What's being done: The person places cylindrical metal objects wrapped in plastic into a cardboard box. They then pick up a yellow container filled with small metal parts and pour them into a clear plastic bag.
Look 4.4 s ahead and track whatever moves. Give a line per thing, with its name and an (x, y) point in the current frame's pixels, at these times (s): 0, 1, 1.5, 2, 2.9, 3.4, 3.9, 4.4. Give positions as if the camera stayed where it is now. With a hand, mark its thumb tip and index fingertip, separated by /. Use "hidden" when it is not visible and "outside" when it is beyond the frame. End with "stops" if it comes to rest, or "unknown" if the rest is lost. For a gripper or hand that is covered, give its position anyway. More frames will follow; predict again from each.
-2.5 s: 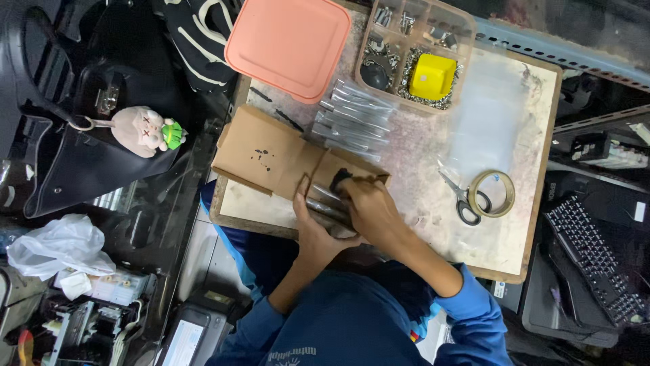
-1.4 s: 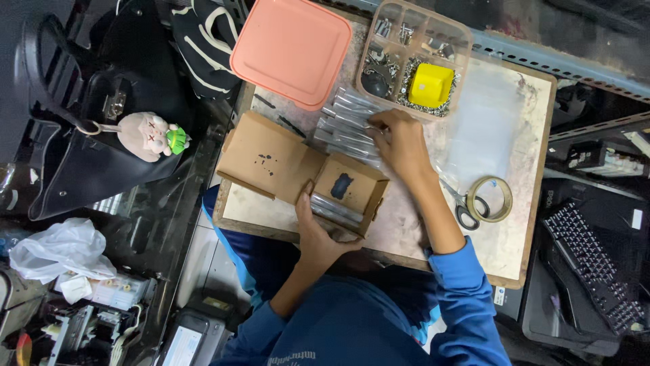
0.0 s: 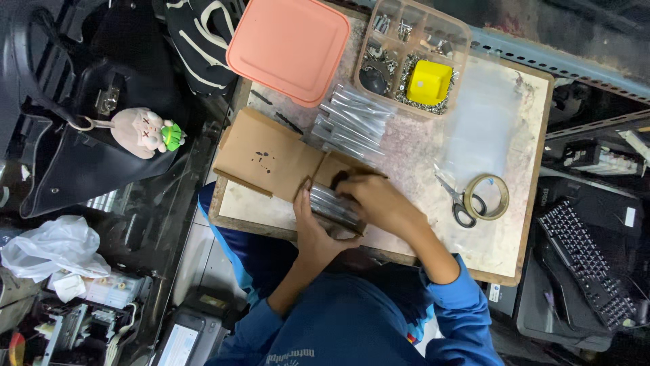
plastic-wrapped metal roll: hidden (340, 178) (333, 185) (341, 192) stops
plastic-wrapped metal roll: hidden hidden hidden (356, 138) (360, 177) (338, 181) (345, 185) (345, 185)
plastic-wrapped metal roll: hidden hidden hidden hidden hidden hidden (348, 130) (353, 170)
left hand: (364, 230)/(305, 186) (364, 233)/(305, 186) (364, 232)/(305, 185) (358, 240)/(300, 168) stops
right hand: (350, 201)/(335, 193) (354, 191)/(351, 184) (350, 189)/(344, 185) (368, 150)/(369, 135) (377, 193)/(372, 177) (351, 187)/(338, 181) (362, 141)/(357, 128) (359, 185)/(359, 173)

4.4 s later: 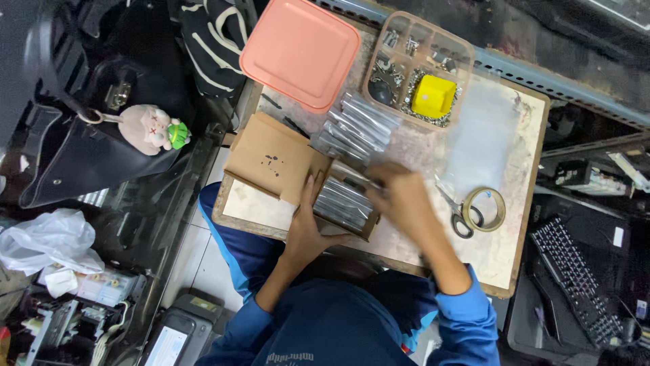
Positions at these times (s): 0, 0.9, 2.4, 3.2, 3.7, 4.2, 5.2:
plastic-wrapped metal roll: (356, 176) (345, 184) stops
clear plastic bag of small metal parts: hidden hidden (389, 181) (419, 230) (412, 241) (408, 247) (409, 252)
left hand: (354, 238)/(310, 173) (356, 236)/(310, 174) (344, 204)/(317, 164) (396, 266)/(390, 236) (405, 257)/(407, 236) (392, 246)/(396, 241) (393, 251)/(394, 243)
right hand: (363, 190)/(363, 179) (369, 180)/(359, 177) (410, 164)/(403, 159) (513, 197)/(511, 194) (413, 261)/(415, 245) (428, 255)/(426, 258) (422, 261)/(422, 254)

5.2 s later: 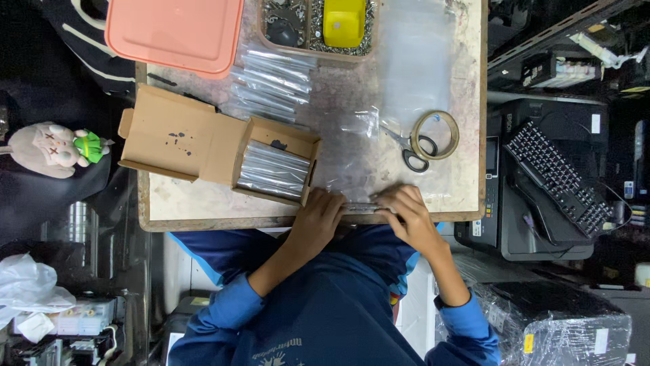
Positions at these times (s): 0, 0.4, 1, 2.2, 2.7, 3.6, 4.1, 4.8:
left hand: (345, 207)/(344, 199) (345, 203)/(338, 203) (353, 218)/(351, 207) (351, 200)/(347, 198) (341, 203)/(339, 197) (343, 204)/(339, 197) (346, 198)/(343, 187) (340, 199)/(341, 200)
right hand: (374, 209)/(372, 203) (379, 203)/(379, 203) (373, 212)/(372, 204) (375, 205)/(378, 207) (378, 208)/(379, 206) (380, 192)/(380, 191) (375, 203)/(373, 194) (376, 200)/(375, 195)

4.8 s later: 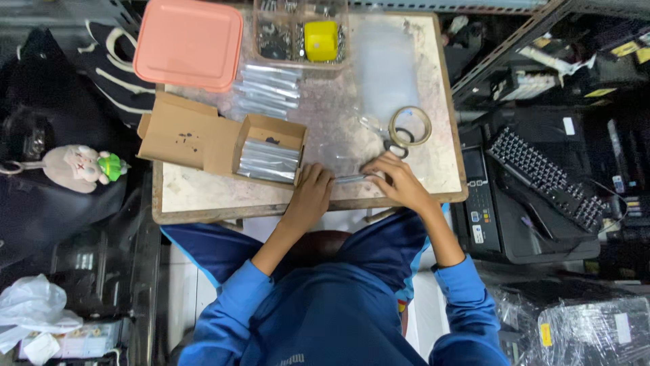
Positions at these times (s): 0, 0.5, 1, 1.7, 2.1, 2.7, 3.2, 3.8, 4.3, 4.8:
clear plastic bag of small metal parts: (348, 178) (351, 176) (354, 171) (351, 166) (353, 161) (344, 160) (344, 158) (352, 159) (353, 158) (367, 154)
left hand: (332, 181)/(333, 182) (331, 183)/(340, 179) (335, 181)/(338, 176) (334, 173)/(337, 172) (340, 174)/(344, 170) (331, 168)/(339, 163) (333, 165)/(336, 164) (340, 163)/(336, 161) (338, 156)/(336, 156) (352, 164)/(353, 157)
right hand: (363, 177)/(362, 173) (363, 182)/(363, 174) (373, 164)/(370, 163) (365, 161)/(367, 159) (365, 161)/(363, 160) (349, 161)/(353, 158) (349, 160)/(350, 167) (365, 163)/(371, 144) (368, 159)/(374, 129) (371, 157)/(372, 121)

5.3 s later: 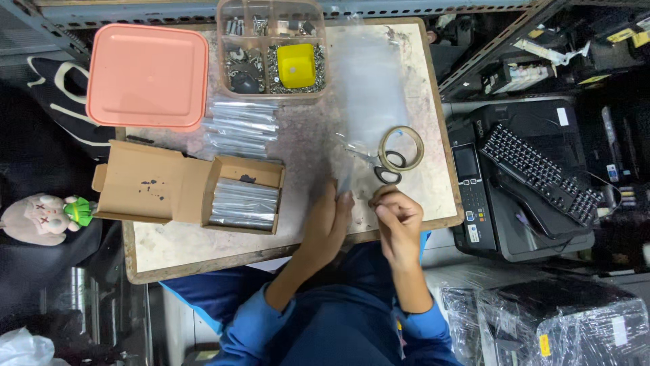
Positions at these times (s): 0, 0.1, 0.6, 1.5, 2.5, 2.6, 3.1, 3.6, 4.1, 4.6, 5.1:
clear plastic bag of small metal parts: (344, 186) (352, 191) (361, 195) (366, 209) (361, 190) (345, 190) (325, 198) (299, 223) (269, 218) (242, 172) (253, 173)
left hand: (342, 194)/(346, 176) (350, 202)/(352, 174) (358, 211)/(372, 198) (350, 227)/(367, 200) (347, 204)/(355, 177) (333, 196)/(345, 164) (315, 210)/(322, 185) (300, 235)/(305, 217) (249, 226)/(264, 229) (221, 173)/(228, 172) (234, 170)/(240, 176)
right hand: (377, 204)/(376, 206) (379, 203)/(372, 210) (369, 215)/(366, 218) (382, 221)/(376, 224) (349, 214)/(344, 206) (345, 215)/(344, 197) (326, 195)/(326, 181) (315, 223)/(310, 211) (292, 217)/(289, 205) (259, 180)/(252, 176) (267, 181)/(262, 181)

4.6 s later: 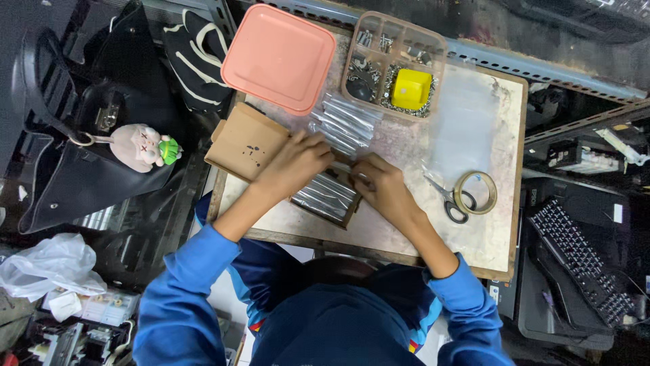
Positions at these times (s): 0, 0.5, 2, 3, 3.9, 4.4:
clear plastic bag of small metal parts: (342, 168) (339, 170) (347, 184) hidden hidden hidden
plastic-wrapped metal roll: hidden hidden (335, 122) (321, 166) (333, 167) (336, 172)
left hand: (321, 161)/(328, 162) (322, 162)/(326, 169) (322, 216)/(338, 180) (328, 228)/(335, 185) (335, 210)/(324, 171) (317, 109)/(326, 103)
right hand: (354, 179)/(350, 174) (349, 181)/(344, 180) (360, 141)/(354, 124) (344, 178)/(341, 174) (337, 201)/(340, 185) (383, 117)/(385, 117)

